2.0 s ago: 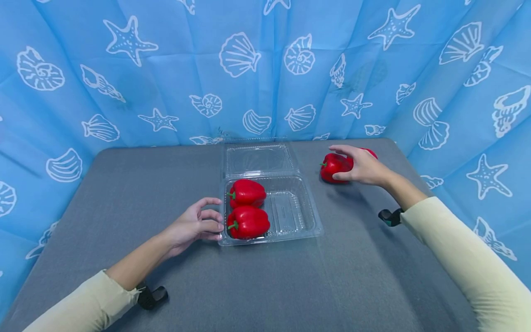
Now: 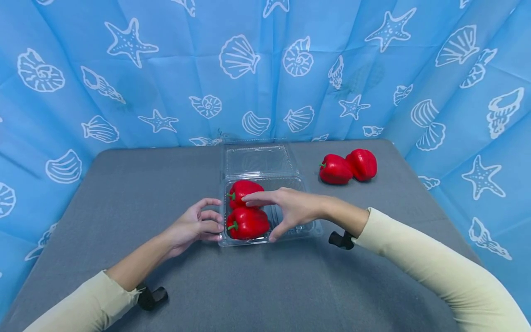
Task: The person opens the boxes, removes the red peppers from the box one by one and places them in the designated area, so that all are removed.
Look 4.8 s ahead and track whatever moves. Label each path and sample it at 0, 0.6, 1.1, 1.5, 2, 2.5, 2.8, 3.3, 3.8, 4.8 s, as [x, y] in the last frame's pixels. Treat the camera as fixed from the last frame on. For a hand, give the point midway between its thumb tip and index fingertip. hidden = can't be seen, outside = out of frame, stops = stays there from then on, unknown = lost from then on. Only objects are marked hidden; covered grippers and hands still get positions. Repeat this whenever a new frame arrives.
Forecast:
red bell pepper: [247, 223] [247, 223] [247, 223] [247, 223] [246, 223] [247, 224] [249, 224] [251, 221] [256, 219] [310, 205]
right hand: [261, 218] [254, 223] [252, 223] [251, 224] [250, 224] [250, 224] [250, 223] [250, 221] [255, 217] [312, 202]

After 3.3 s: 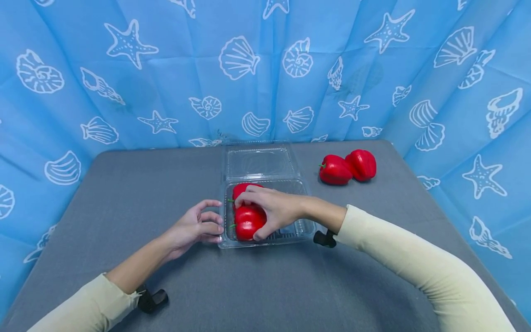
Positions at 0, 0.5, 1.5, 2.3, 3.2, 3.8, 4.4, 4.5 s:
red bell pepper: [251, 222] [256, 219] [312, 205] [355, 196] [377, 194] stops
right hand: [250, 222] [255, 218] [313, 202] [361, 195] [385, 189] [388, 190] [386, 181] [383, 177]

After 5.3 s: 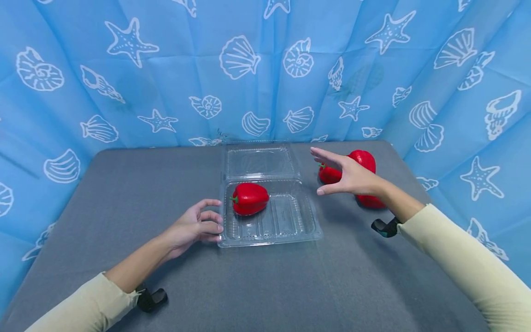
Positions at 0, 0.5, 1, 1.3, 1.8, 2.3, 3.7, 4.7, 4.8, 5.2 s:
red bell pepper: [251, 199] [251, 199] [251, 199] [251, 199] [251, 199] [248, 201] [255, 205] [300, 199] [301, 199] [318, 194]
right hand: [320, 169] [292, 181] [277, 185] [270, 187] [263, 188] [257, 192] [260, 199] [306, 196] [307, 196] [325, 192]

